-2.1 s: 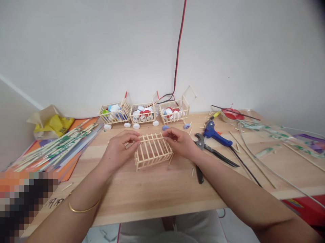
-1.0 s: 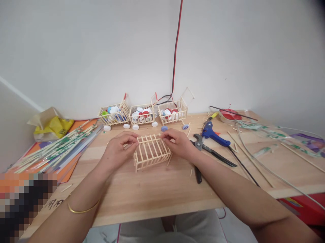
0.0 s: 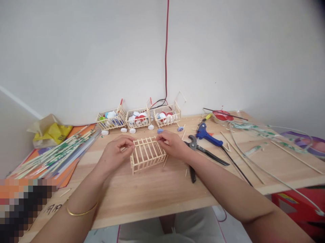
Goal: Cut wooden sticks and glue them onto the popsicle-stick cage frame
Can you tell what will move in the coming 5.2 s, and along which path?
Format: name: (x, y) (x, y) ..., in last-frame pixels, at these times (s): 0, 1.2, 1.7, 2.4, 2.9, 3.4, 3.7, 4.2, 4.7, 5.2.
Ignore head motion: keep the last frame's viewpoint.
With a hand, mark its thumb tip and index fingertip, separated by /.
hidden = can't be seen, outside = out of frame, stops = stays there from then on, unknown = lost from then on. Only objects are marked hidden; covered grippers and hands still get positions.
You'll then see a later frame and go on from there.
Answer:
blue hot glue gun: (204, 134) (204, 134) (204, 134) (205, 132) (211, 124) (208, 134) (205, 144) (201, 146) (181, 133) (178, 147)
short wooden stick: (145, 142) (154, 139) (155, 138) (139, 130) (138, 127) (128, 125) (121, 131) (124, 147) (133, 145) (137, 139)
left hand: (134, 146)/(134, 149) (150, 141)/(151, 143) (150, 141)/(151, 142) (138, 133)/(140, 133) (136, 132)/(138, 131) (127, 128)/(130, 129) (118, 135)/(122, 134) (126, 149)/(125, 151) (140, 137)/(141, 137) (140, 140)/(141, 140)
right hand: (161, 141)/(157, 142) (161, 139)/(158, 141) (161, 139)/(156, 139) (209, 125)/(208, 123) (209, 135)/(210, 130) unknown

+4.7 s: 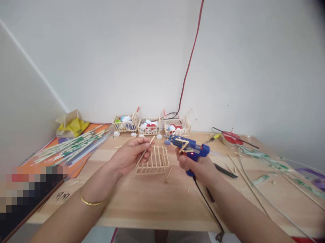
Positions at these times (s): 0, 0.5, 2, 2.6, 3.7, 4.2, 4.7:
blue hot glue gun: (190, 148) (185, 160) (181, 160) (182, 159) (181, 159) (175, 172) (174, 173)
left hand: (153, 145)/(153, 145) (152, 147)/(152, 147) (154, 151)/(153, 150) (152, 148)/(149, 149) (152, 147)/(148, 149) (150, 144)/(145, 146) (148, 143)/(144, 146)
right hand: (179, 156)/(178, 155) (170, 165)/(176, 163) (169, 165)/(177, 167) (170, 162)/(175, 163) (170, 162)/(174, 162) (165, 178)/(174, 177) (165, 179)/(173, 178)

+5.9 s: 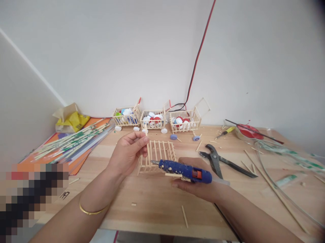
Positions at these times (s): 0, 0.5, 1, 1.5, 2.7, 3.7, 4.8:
blue hot glue gun: (185, 171) (186, 160) (194, 155) hidden (190, 162) stops
short wooden stick: (148, 146) (147, 146) (150, 142) (158, 142) (154, 144) (156, 144) (157, 144)
left hand: (151, 139)/(147, 140) (151, 138)/(146, 141) (154, 144)/(150, 143) (159, 150)/(161, 139) (143, 143)/(145, 145) stops
right hand: (172, 182)/(182, 179) (180, 169)/(191, 167) (196, 162)/(196, 152) (163, 149)/(161, 151) (166, 144)/(164, 145) (171, 139)/(168, 140) (173, 146)/(173, 147)

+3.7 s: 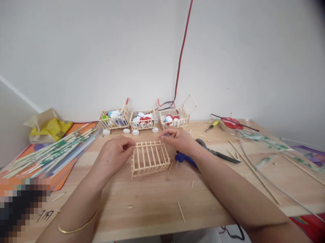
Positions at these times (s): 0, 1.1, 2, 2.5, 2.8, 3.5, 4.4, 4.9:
short wooden stick: hidden hidden hidden hidden hidden hidden (120, 150) (126, 142)
left hand: (132, 146)/(135, 148) (134, 145)/(136, 147) (133, 146)/(136, 147) (134, 147)/(136, 148) (134, 147)/(136, 149) (132, 134)/(125, 148) (122, 133)/(120, 141) (123, 142)/(126, 142)
right hand: (162, 138)/(160, 139) (165, 145)/(165, 146) (165, 144)/(164, 145) (164, 145)/(164, 146) (164, 145)/(164, 146) (167, 139)/(166, 138) (175, 128)/(174, 127) (171, 136)/(168, 135)

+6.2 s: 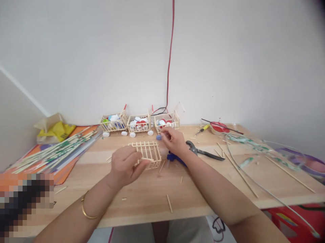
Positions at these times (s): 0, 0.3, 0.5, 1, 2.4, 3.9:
blue hot glue gun: (173, 157) (173, 157) (173, 157) (173, 157) (175, 152) (174, 140)
short wooden stick: (145, 159) (143, 142) (146, 144) (146, 145) (144, 140) (140, 140)
left hand: (146, 159)/(141, 161) (137, 149)/(144, 143) (138, 149)/(144, 144) (137, 147)/(139, 147) (133, 144)/(132, 146) (139, 147)/(139, 153)
right hand: (162, 134)/(160, 134) (163, 135)/(161, 132) (152, 147)/(149, 147) (158, 147)/(159, 150) (176, 157)/(182, 153) (164, 149)/(167, 151)

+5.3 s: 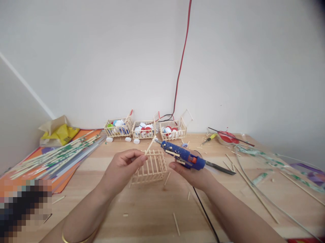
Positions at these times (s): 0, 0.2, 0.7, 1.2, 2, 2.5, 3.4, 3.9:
blue hot glue gun: (183, 155) (183, 155) (173, 169) (170, 170) (178, 156) (181, 161) (196, 166) (196, 166)
short wooden stick: (148, 150) (148, 151) (137, 146) (138, 145) (136, 144) (143, 145) (150, 155) (145, 160)
left hand: (147, 157)/(146, 162) (147, 157)/(146, 163) (140, 150)/(140, 153) (141, 151)/(140, 155) (139, 149)/(139, 152) (143, 152)/(143, 155) (141, 152)/(145, 147) (138, 149)/(138, 147)
right hand: (168, 163)/(180, 165) (168, 162)/(181, 165) (163, 179)/(172, 178) (160, 182)/(174, 179) (176, 167)/(182, 160) (184, 161)/(187, 157) (161, 156)/(160, 157) (155, 160)/(154, 160)

